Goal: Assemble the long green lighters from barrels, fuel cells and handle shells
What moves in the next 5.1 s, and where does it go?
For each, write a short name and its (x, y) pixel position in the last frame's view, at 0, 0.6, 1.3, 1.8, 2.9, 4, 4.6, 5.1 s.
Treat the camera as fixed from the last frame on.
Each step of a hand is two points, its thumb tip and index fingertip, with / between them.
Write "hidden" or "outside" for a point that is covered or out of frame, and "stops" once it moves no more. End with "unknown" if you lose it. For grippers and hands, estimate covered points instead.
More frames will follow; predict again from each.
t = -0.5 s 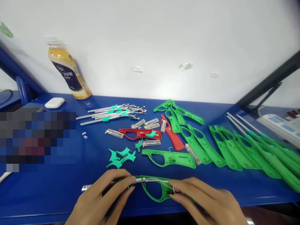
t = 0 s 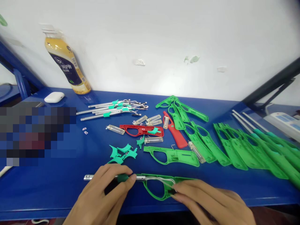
green handle shell: (166, 187) (166, 187) (166, 187) (166, 187) (167, 182) (170, 180) stops
teal plastic trigger: (140, 142) (140, 142) (141, 142) (139, 147) (156, 186) (163, 184) (165, 184) (165, 179)
small screwdriver with dark handle: hidden (201, 207) (202, 209) (202, 209) (201, 205) (205, 197) (205, 195) (199, 190)
left hand: (121, 185)/(134, 183) (118, 183)/(133, 179) (136, 142)/(142, 141) (133, 137)/(140, 143) (134, 187)/(148, 182) (140, 184)/(157, 178) (143, 182)/(157, 180) (139, 174)/(158, 172)

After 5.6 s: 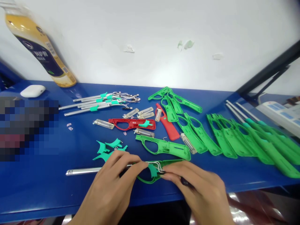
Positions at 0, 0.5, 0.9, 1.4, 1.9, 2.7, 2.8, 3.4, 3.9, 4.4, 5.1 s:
teal plastic trigger: (153, 171) (152, 171) (152, 171) (150, 171) (149, 171) (147, 171) (147, 171) (147, 171) (147, 171) (148, 171) (145, 174)
small screwdriver with dark handle: (187, 182) hidden hidden hidden (186, 187) (193, 180) (192, 179) (191, 190) (186, 190) (185, 180) (169, 161)
left hand: (128, 166)/(148, 165) (133, 174)/(149, 169) (134, 184)/(149, 175) (136, 187)/(147, 177) (136, 187)/(146, 173) (140, 181)/(145, 168) (140, 181)/(145, 168) (136, 177)/(148, 169) (138, 181)/(149, 171) stops
right hand: (166, 174)/(164, 173) (169, 176)/(161, 175) (170, 177)/(160, 171) (171, 179)/(160, 169) (168, 172)/(161, 175) (163, 172)/(160, 174) (163, 173)/(160, 175) (167, 175)/(160, 170) (167, 172)/(155, 170) (176, 163)/(160, 161) (158, 148)/(152, 147)

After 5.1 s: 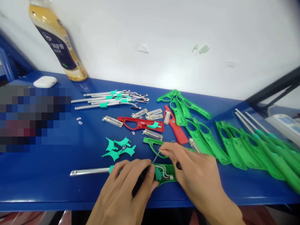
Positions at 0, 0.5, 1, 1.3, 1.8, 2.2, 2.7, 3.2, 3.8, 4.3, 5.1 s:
green handle shell: (164, 173) (164, 174) (164, 174) (164, 174) (165, 177) stops
small screwdriver with dark handle: (180, 166) (176, 161) (175, 159) hidden hidden hidden hidden hidden hidden hidden hidden
left hand: (146, 184)/(157, 173) (148, 183)/(155, 173) (146, 183)/(154, 172) (146, 181)/(154, 172) (145, 183)/(155, 173) (115, 177)/(133, 173) (108, 178)/(135, 173) (112, 175)/(136, 171) (118, 174)/(137, 170) (109, 181)/(138, 166) (114, 176)/(139, 160)
right hand: (168, 151)/(162, 150) (166, 146)/(161, 147) (168, 145)/(161, 147) (167, 142)/(159, 147) (176, 165)/(169, 163) (179, 189)/(172, 168) (181, 186)/(171, 172) (180, 188)/(170, 172) (178, 186)/(169, 170) stops

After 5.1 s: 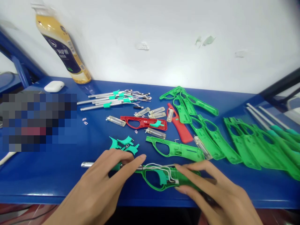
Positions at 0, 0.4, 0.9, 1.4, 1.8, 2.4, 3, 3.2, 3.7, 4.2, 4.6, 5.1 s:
metal lighter barrel with teal collar and wires: (119, 166) (119, 167) (117, 167) (118, 167) (120, 167) (115, 174) (117, 168) stops
left hand: (118, 173)/(141, 158) (115, 172)/(143, 166) (112, 172)/(141, 163) (121, 171)/(139, 168) (114, 175)/(139, 167) (135, 183)/(144, 175) (129, 173)/(154, 171) (129, 174)/(153, 170) (138, 167)/(150, 176) (139, 169)/(147, 172) (143, 172)/(149, 170) (141, 169)/(147, 171)
right hand: (184, 184)/(174, 168) (186, 186)/(175, 169) (184, 184)/(174, 169) (183, 186)/(174, 169) (184, 184)/(174, 169) (185, 185)/(175, 170) (174, 180)/(163, 168) (176, 175)/(162, 170) (173, 183)/(160, 170) (170, 181)/(160, 169) (171, 180)/(161, 172) (171, 182)/(162, 175)

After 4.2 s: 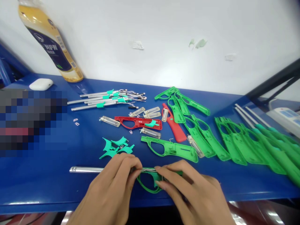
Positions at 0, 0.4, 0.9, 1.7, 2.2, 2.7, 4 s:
small screwdriver with dark handle: hidden hidden hidden hidden (218, 196) (202, 134) hidden
clear fuel cell: (151, 133) (151, 133) (151, 133) (151, 133) (151, 133) (150, 133) (164, 129)
left hand: (133, 170)/(141, 174) (137, 174)/(143, 171) (135, 170)/(141, 172) (135, 174)/(146, 169) (134, 174)/(146, 167) (135, 172)/(149, 161) (132, 130)/(138, 129)
right hand: (164, 181)/(154, 170) (165, 180)/(156, 172) (165, 182)/(157, 175) (168, 180)/(161, 175) (190, 171)/(185, 162) (160, 135)/(158, 134) (166, 131)/(161, 129)

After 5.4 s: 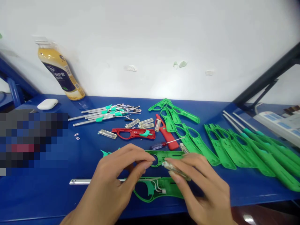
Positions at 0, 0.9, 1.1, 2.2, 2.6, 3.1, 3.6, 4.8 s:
clear fuel cell: (177, 170) (168, 178) (168, 178) (178, 175) (179, 175) (176, 176) (175, 176) (174, 180)
tiny metal lever clip: (152, 164) hidden hidden (167, 173) (166, 173) (163, 175) (164, 175) (166, 178)
left hand: (146, 159)/(154, 166) (140, 170)/(149, 180) (139, 175)/(144, 193) (154, 178)/(161, 179) (147, 184)/(158, 184) (152, 183)/(162, 180) (153, 181)/(162, 180) (153, 183)/(162, 183)
right hand: (176, 171)/(168, 163) (174, 177)/(163, 174) (172, 177)/(162, 171) (182, 175)/(174, 169) (181, 175)/(175, 170) (179, 179)/(173, 175) (180, 178)/(173, 173) (183, 183)/(178, 184)

